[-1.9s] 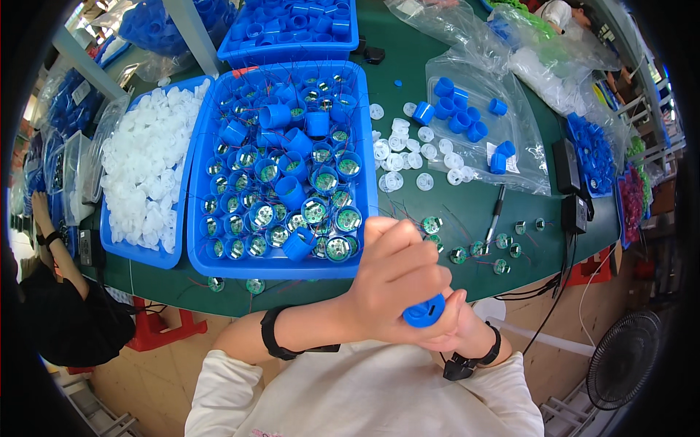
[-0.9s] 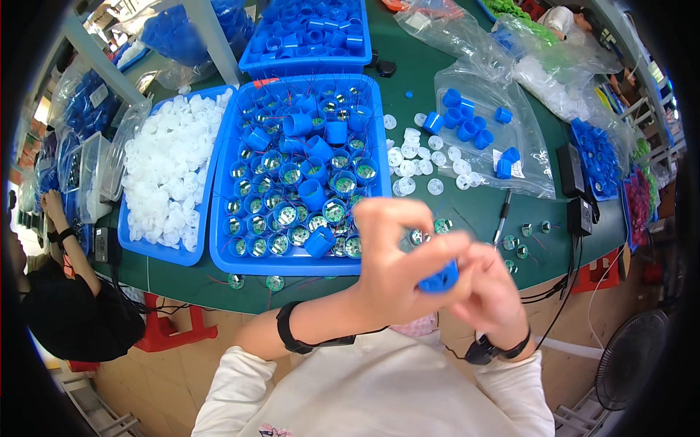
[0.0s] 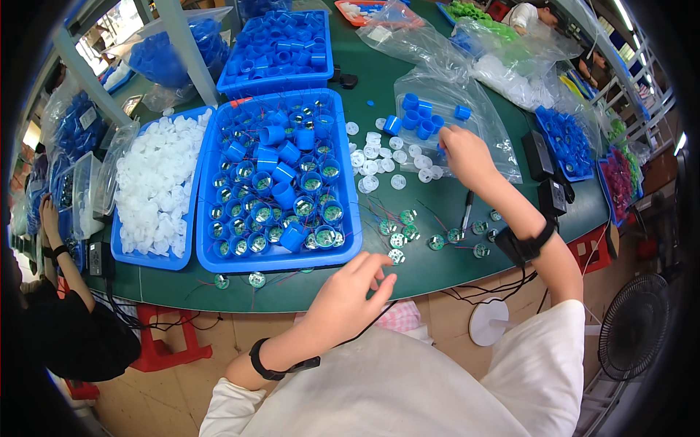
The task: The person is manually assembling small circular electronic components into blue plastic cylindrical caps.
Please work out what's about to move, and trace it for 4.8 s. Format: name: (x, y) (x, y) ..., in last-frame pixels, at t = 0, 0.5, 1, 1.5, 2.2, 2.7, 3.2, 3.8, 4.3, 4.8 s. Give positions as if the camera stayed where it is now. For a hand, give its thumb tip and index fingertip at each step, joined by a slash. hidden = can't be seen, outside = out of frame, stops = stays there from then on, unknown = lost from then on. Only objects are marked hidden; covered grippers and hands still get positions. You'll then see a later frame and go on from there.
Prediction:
blue plastic cap: (444, 138) (340, 278) (347, 290) (365, 276) (390, 312) (403, 325) (403, 331) (395, 363) (392, 382) (369, 355)
round green circuit board with wires: (396, 257) (394, 257) (411, 271) (395, 270) hidden hidden hidden hidden hidden hidden
left hand: (388, 285)/(388, 273) (340, 296)/(333, 261) (346, 309)/(343, 273) (376, 301)/(350, 263) (396, 312)/(388, 285) (403, 327)/(413, 298) (418, 332)/(405, 305) (421, 349)/(399, 345) (419, 361)/(412, 353) (402, 357)/(388, 347)
right hand: (447, 151)/(446, 145) (416, 269)/(402, 261) (418, 287)/(417, 264) (400, 284)/(392, 259) (407, 289)/(383, 284) (430, 303)/(388, 301) (421, 306)/(375, 317) (396, 341)/(365, 344) (391, 361)/(370, 377) (389, 330)/(365, 350)

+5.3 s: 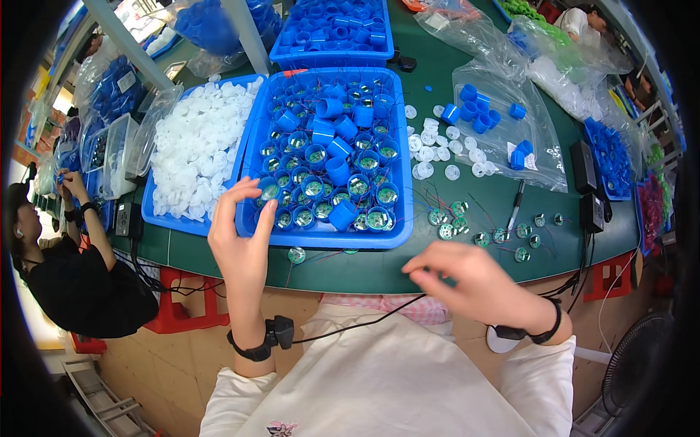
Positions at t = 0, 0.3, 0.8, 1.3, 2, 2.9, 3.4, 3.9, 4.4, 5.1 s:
blue plastic cap: (517, 161) (517, 161) (517, 161) (517, 161) (504, 168) (439, 267) (440, 276) (447, 272) (454, 315) (448, 317)
round green circuit board with wires: (296, 256) (296, 256) (296, 261) (450, 232) (515, 173) (558, 266) (466, 280) (474, 275) hidden hidden
left hand: (268, 208)/(256, 187) (249, 240)/(236, 230) (293, 270)/(285, 261) (426, 269)/(434, 247) (437, 261)/(441, 232) (422, 277)/(426, 237) (442, 285)/(447, 258) (458, 300)/(447, 238) (450, 312)/(468, 294) (449, 314)/(460, 288)
right hand: (422, 279)/(415, 272) (399, 301)/(409, 299) (403, 301)/(406, 294) (461, 238)/(448, 240) (521, 182)/(521, 184) (547, 275)/(561, 271) (458, 296)/(475, 286) (465, 288)/(467, 265) (468, 296)/(451, 292) (471, 309)/(451, 302)

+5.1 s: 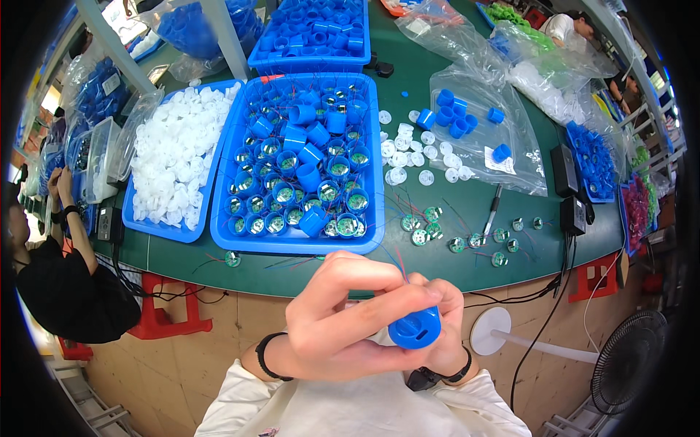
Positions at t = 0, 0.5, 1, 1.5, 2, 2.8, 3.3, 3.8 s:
blue plastic cap: (415, 326) (419, 344) (422, 326) (414, 324) (414, 334) (402, 331) (230, 217) (235, 226)
left hand: (416, 322)/(423, 297) (414, 342)/(434, 316) (421, 329)/(437, 295) (419, 336)/(429, 299) (414, 333)/(423, 307) (406, 330)/(400, 299) (240, 229)/(220, 209) (234, 270)/(199, 236)
right hand: (438, 317)/(417, 311) (431, 328)/(409, 324) (452, 317)/(409, 306) (445, 312)/(414, 316) (447, 323)/(410, 320) (415, 310)/(386, 306) (418, 298)/(410, 283) (491, 172)/(493, 163)

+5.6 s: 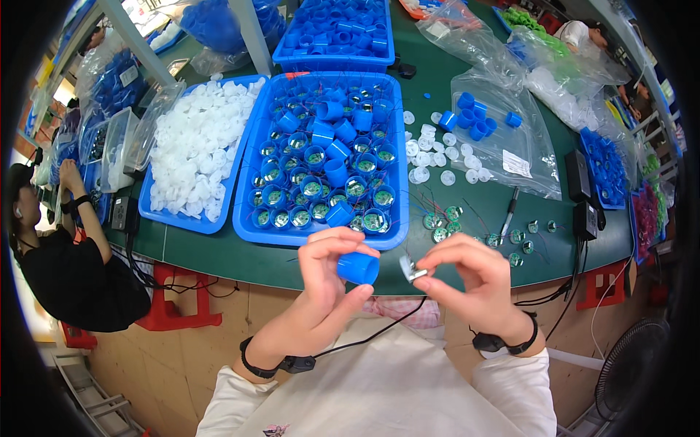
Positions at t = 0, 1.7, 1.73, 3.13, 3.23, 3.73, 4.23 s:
blue plastic cap: (358, 268) (420, 310) (419, 310) (421, 329) (422, 330) (417, 331) (407, 336)
left hand: (366, 287)/(350, 235) (413, 308)/(424, 277) (412, 308)/(424, 276) (410, 324)/(446, 292) (410, 329)/(445, 294) (406, 331)/(425, 302) (405, 334)/(418, 308)
right hand: (420, 283)/(421, 265) (431, 311)/(418, 300) (432, 312)/(418, 301) (435, 318)/(403, 306) (452, 309)/(415, 299) (446, 320)/(402, 325) (423, 317)/(391, 322)

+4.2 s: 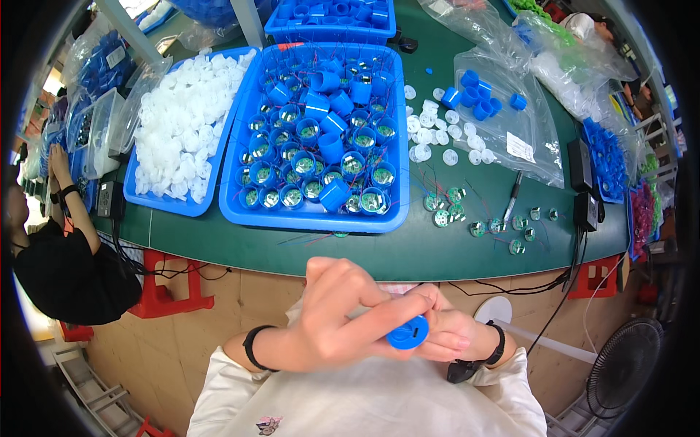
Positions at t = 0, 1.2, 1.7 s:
blue plastic cap: (407, 332) (241, 137) (241, 137)
round green circuit board with wires: (442, 217) (439, 217) (496, 169)
left hand: (404, 328)/(419, 302) (398, 290)/(402, 278) (366, 273)/(353, 236)
right hand: (423, 309)/(389, 314) (447, 230)/(451, 218) (508, 169)/(502, 167)

